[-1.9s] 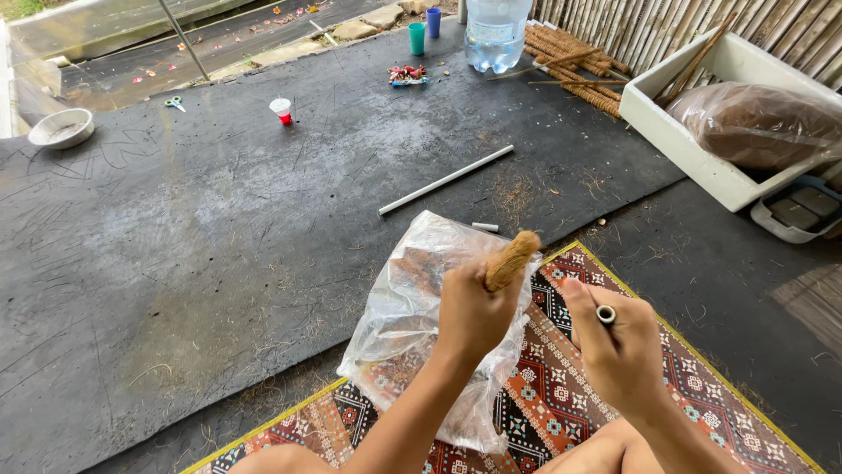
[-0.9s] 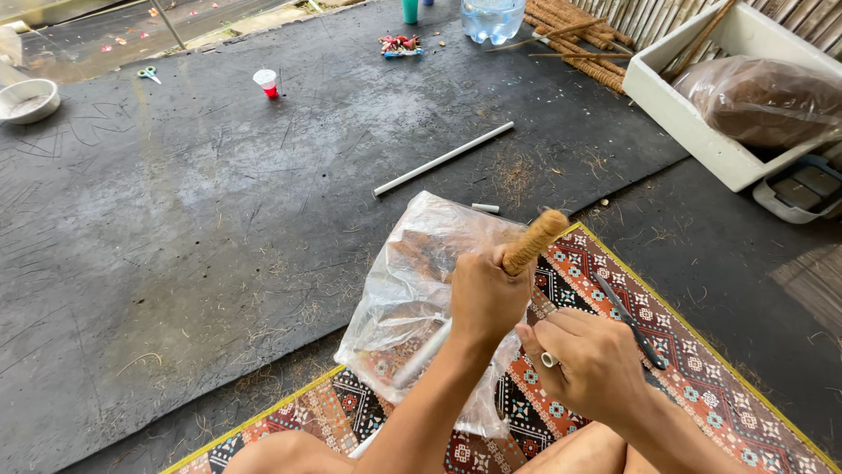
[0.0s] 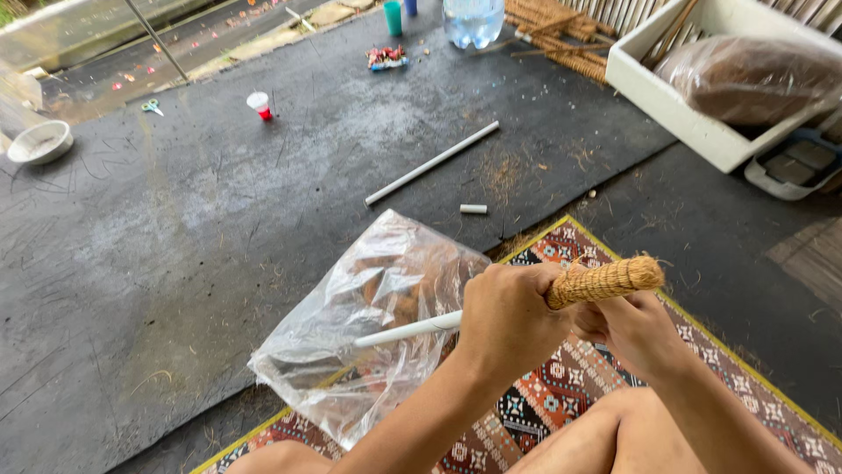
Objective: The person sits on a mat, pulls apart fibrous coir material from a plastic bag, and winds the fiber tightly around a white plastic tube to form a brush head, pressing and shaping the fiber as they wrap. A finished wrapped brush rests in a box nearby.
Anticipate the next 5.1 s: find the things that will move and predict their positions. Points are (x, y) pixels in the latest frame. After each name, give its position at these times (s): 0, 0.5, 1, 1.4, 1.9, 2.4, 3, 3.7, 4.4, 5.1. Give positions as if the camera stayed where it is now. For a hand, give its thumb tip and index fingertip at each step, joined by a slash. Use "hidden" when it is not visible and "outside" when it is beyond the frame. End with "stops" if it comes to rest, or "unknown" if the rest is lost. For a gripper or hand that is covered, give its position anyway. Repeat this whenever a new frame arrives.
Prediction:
white tube wrapped with brown coir: (539, 298) (556, 261) (561, 261) (539, 255) (526, 257) (525, 257) (567, 278) (598, 305) (513, 266) (521, 259)
small spool of black thread: (586, 289) (647, 282) (614, 235) (589, 249) (601, 245) (617, 272) (598, 354) (662, 244) (651, 228) (603, 422)
clear plastic bag of loose coir fiber: (375, 320) (377, 318) (377, 318) (377, 318) (377, 318) (377, 318) (354, 309) (322, 299) stops
left hand: (581, 293)/(572, 289) (589, 249)/(585, 257) (588, 250)/(579, 243) (570, 233)/(561, 235) (555, 247)/(545, 273) (550, 247)/(540, 279) (585, 276)/(575, 280) (629, 307)/(615, 318) (546, 263)/(530, 298) (543, 247)/(535, 281)
right hand: (589, 278)/(593, 313) (604, 240)/(597, 270) (558, 223)/(573, 246) (534, 232)/(565, 252) (566, 218)/(582, 263) (588, 246)/(601, 292) (570, 313)/(613, 340) (621, 237)/(607, 264) (621, 209)/(608, 227) (557, 385)/(595, 399)

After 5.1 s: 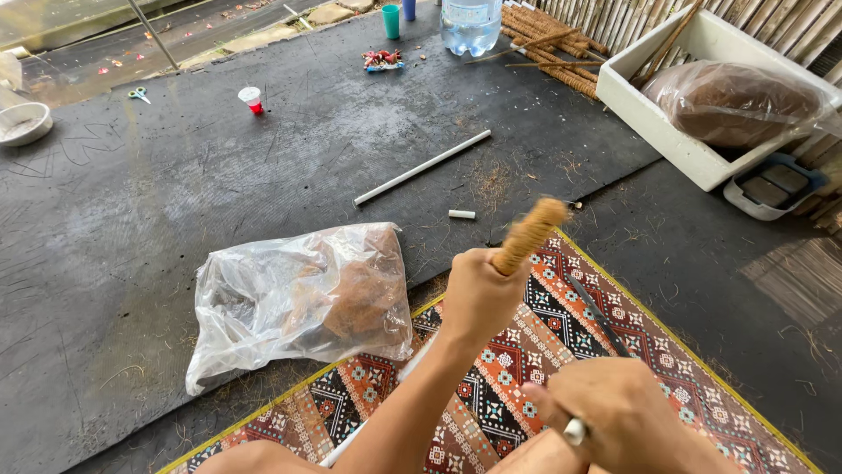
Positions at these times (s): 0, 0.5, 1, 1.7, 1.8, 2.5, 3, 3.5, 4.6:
white tube wrapped with brown coir: (503, 266) (512, 358) (520, 287) (501, 275) (495, 274) (511, 361) (526, 300) (519, 292) (476, 284)
small spool of black thread: (575, 431) (579, 264) (619, 345) (625, 278) (619, 293) (560, 291) (601, 320) (565, 319) (552, 321)
left hand: (525, 256)/(516, 289) (539, 368)/(526, 371) (543, 289)/(531, 313) (529, 273)/(507, 301) (524, 268)/(505, 301) (545, 372)/(519, 379) (553, 299)/(552, 308) (548, 288)/(538, 291) (519, 272)/(512, 306)
right hand: (532, 393)/(568, 408) (543, 266)/(566, 283) (584, 314)/(602, 359) (599, 262)/(610, 299) (590, 275)/(604, 315) (526, 291)/(570, 306) (560, 303)/(542, 291) (529, 295)/(546, 278) (531, 303)/(532, 344)

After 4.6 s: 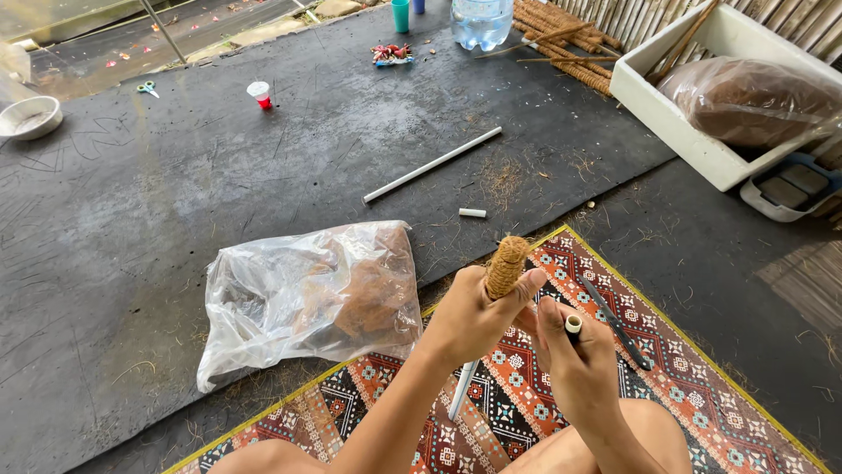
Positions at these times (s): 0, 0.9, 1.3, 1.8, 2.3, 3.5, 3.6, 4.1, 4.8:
white tube wrapped with brown coir: (496, 288) (516, 296) (524, 295) (516, 296) (509, 333) (440, 231) (428, 234) (445, 236) (409, 307)
small spool of black thread: (572, 327) (581, 267) (592, 272) (587, 296) (596, 340) (526, 228) (504, 234) (515, 245) (497, 328)
left hand: (542, 278)/(532, 311) (547, 306)/(541, 320) (567, 298)/(568, 314) (544, 301)/(529, 320) (541, 326)/(523, 359) (465, 216)/(453, 251) (448, 220)/(440, 252) (464, 226)/(455, 258) (489, 299)/(481, 314)
right hand: (550, 308)/(551, 350) (560, 260)/(574, 290) (571, 264)/(575, 287) (565, 280)/(573, 313) (568, 319)/(586, 362) (499, 216)/(520, 254) (481, 221)/(499, 255) (493, 233)/(510, 267) (482, 317)/(512, 328)

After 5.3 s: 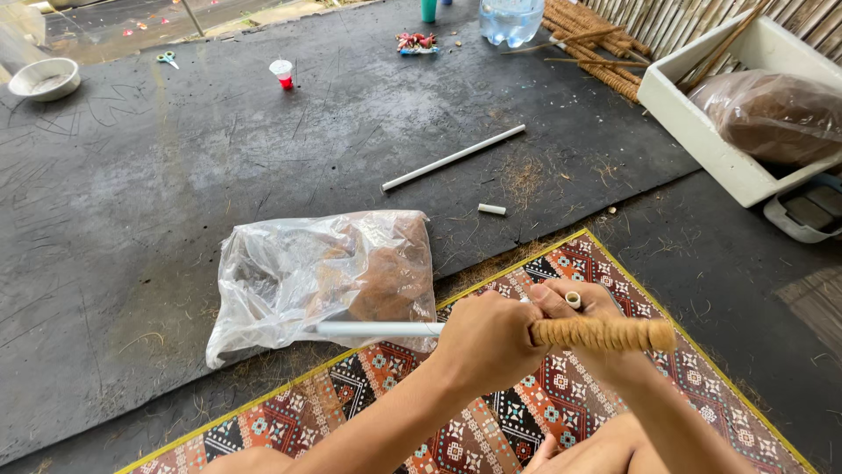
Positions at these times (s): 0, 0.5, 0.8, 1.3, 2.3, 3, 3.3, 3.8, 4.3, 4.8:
white tube wrapped with brown coir: (520, 332) (498, 263) (470, 254) (449, 255) (467, 250) (447, 261) (464, 280) (469, 280) (411, 339) (489, 340)
small spool of black thread: (572, 302) (543, 274) (507, 273) (483, 275) (496, 294) (557, 297) (587, 280) (576, 332) (503, 354) (518, 329)
left hand: (546, 346)/(532, 347) (520, 256)/(517, 272) (492, 253)/(487, 261) (469, 257)/(465, 270) (510, 239)/(515, 263) (482, 247)/(455, 286) (498, 288)/(461, 299) (493, 274)/(482, 300) (486, 347)/(472, 333) (513, 337)/(496, 353)
right hand: (534, 292)/(535, 322) (515, 259)/(494, 251) (480, 262)/(473, 242) (443, 269)/(453, 245) (477, 282)/(472, 265) (532, 273)/(540, 310) (558, 262)/(570, 295) (544, 311)/(563, 350) (478, 339)/(505, 352) (518, 318)/(518, 334)

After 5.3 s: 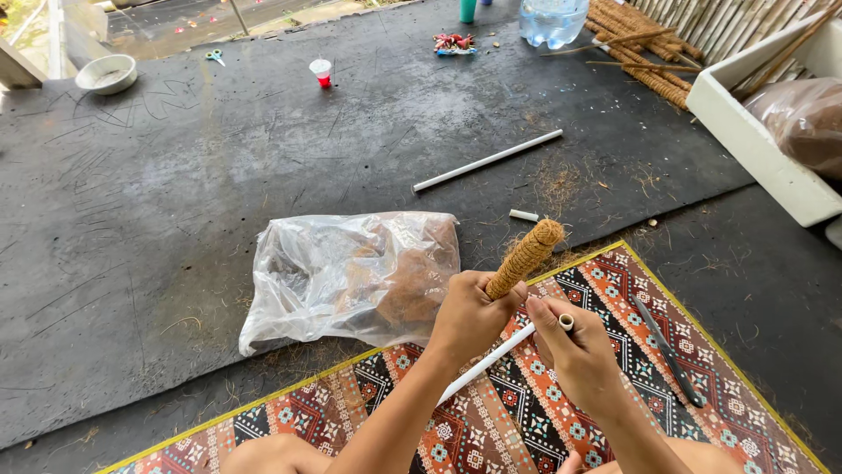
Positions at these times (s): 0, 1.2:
white tube wrapped with brown coir: (495, 290) (510, 389)
small spool of black thread: (566, 323) (550, 356)
left hand: (519, 288)/(513, 307) (529, 401)/(516, 401)
right hand: (537, 305)/(543, 342) (521, 354)/(554, 367)

